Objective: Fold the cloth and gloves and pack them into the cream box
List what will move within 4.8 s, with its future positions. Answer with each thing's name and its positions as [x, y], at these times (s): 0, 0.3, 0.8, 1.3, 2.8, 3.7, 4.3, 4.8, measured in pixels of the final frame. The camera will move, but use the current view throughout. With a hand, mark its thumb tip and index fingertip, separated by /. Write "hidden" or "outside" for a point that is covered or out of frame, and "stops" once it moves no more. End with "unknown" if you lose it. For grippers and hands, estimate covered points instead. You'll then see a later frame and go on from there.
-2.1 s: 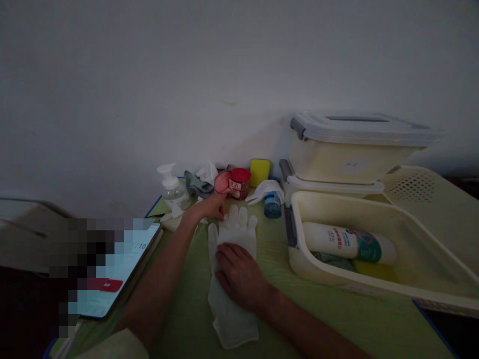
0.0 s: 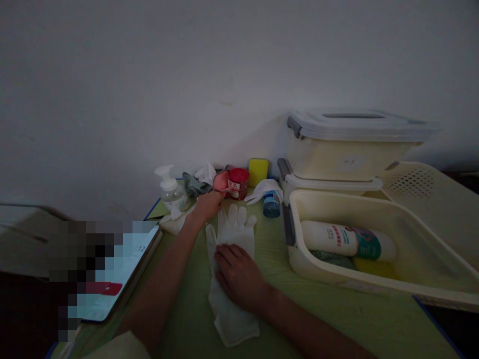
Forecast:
white rubber glove: [174, 221] [174, 221] [174, 221] [174, 221] [174, 221] [197, 204] [228, 223] [225, 246]
right hand: [216, 270]/[213, 257] [217, 270]/[213, 257] [217, 270]/[213, 257] [216, 271]/[213, 257] [217, 270]/[212, 257] [222, 268]/[212, 254] [235, 238]/[241, 212] [241, 195]/[251, 207]

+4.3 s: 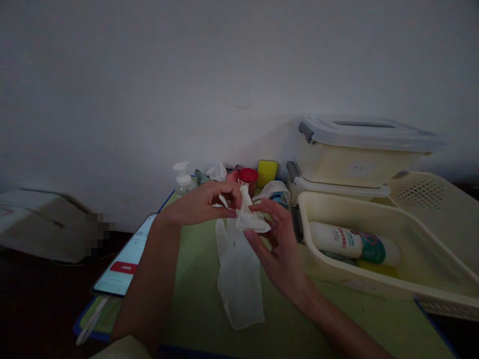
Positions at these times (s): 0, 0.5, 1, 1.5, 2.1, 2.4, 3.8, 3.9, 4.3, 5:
white rubber glove: [247, 214] [246, 231] [257, 237] [249, 228] [233, 239] [230, 240] [242, 216] [242, 216] [261, 210] [269, 196]
left hand: [240, 212]/[235, 209] [245, 217]/[244, 209] [246, 219]/[236, 219] [227, 204]/[221, 203] [239, 194]/[229, 195] [241, 207]/[233, 186] [264, 193]/[258, 174] [265, 194]/[259, 175] [259, 212]/[252, 213] [237, 196]/[236, 201]
right hand: [250, 229]/[256, 207] [259, 191]/[266, 203] [280, 224]/[276, 202] [341, 248]/[346, 266] [302, 219]/[299, 195] [251, 199]/[251, 196] [257, 190]/[259, 191] [259, 189]/[261, 192] [286, 176]/[290, 180] [323, 163]/[327, 167]

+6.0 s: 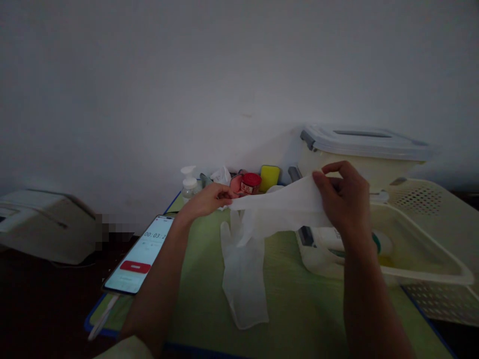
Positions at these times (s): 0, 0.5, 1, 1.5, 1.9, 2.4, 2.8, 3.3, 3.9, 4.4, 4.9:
white rubber glove: [244, 269] [244, 269] [245, 283] [246, 298] [247, 312] [244, 311] [246, 261] [258, 225] [262, 220] [261, 211] [264, 211]
white rubber glove: [274, 210] [263, 171] [244, 256] [244, 257] [246, 253] [244, 253] [245, 250] [259, 223] [262, 217] [261, 209] [265, 209]
left hand: [232, 202]/[234, 202] [225, 178]/[226, 177] [215, 232]/[223, 226] [239, 325]/[245, 304] [232, 286]/[239, 301] [227, 321]/[234, 321] [227, 295]/[232, 298] [240, 218]/[244, 219] [255, 183]/[255, 185] [254, 187]/[257, 187] [254, 188]/[257, 185]
right hand: [313, 172]/[321, 176] [290, 162]/[296, 136] [252, 324]/[231, 318] [271, 312]/[256, 309] [272, 304]/[259, 316] [263, 310]/[253, 311] [268, 290]/[263, 294] [280, 227]/[277, 230] [287, 192]/[289, 194] [286, 193]/[285, 196] [292, 194]/[291, 193]

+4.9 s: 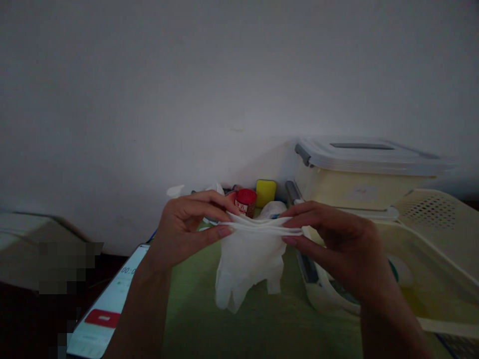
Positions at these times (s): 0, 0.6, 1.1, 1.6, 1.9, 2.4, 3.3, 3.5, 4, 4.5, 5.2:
left hand: [236, 227]/[240, 224] [234, 220]/[233, 222] [231, 214]/[230, 220] [231, 213]/[232, 221] [232, 214]/[233, 221] [231, 214]/[232, 221] [230, 214]/[230, 220] [232, 219]/[233, 223] [237, 224]/[240, 227] [244, 233]/[237, 233] [235, 220]/[227, 236]
right hand: [285, 232]/[284, 232] [295, 228]/[299, 227] [291, 232]/[299, 232] [289, 231]/[300, 234] [293, 225]/[292, 222] [280, 227]/[279, 230] [284, 230]/[283, 232] [278, 233]/[284, 236] [271, 231]/[271, 235] [279, 224]/[282, 236] [279, 233]/[284, 240]

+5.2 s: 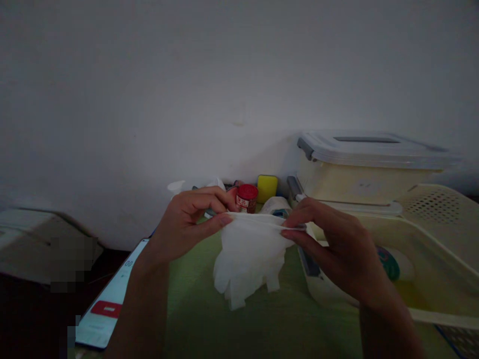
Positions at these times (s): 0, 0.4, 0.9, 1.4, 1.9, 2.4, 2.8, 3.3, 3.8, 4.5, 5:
left hand: [238, 213]/[230, 228] [235, 214]/[228, 229] [234, 213]/[231, 228] [231, 217]/[227, 226] [232, 216]/[230, 223] [232, 219]/[229, 226] [233, 221]/[231, 229] [232, 220]/[229, 230] [234, 223]/[233, 229] [233, 216]/[231, 225] [233, 213]/[226, 215]
right hand: [281, 226]/[287, 233] [287, 237]/[296, 244] [297, 236]/[306, 243] [291, 242]/[295, 249] [289, 238]/[293, 243] [289, 241]/[293, 254] [290, 245]/[296, 259] [292, 243]/[297, 253] [293, 238]/[297, 249] [293, 235]/[298, 243] [294, 225]/[299, 235]

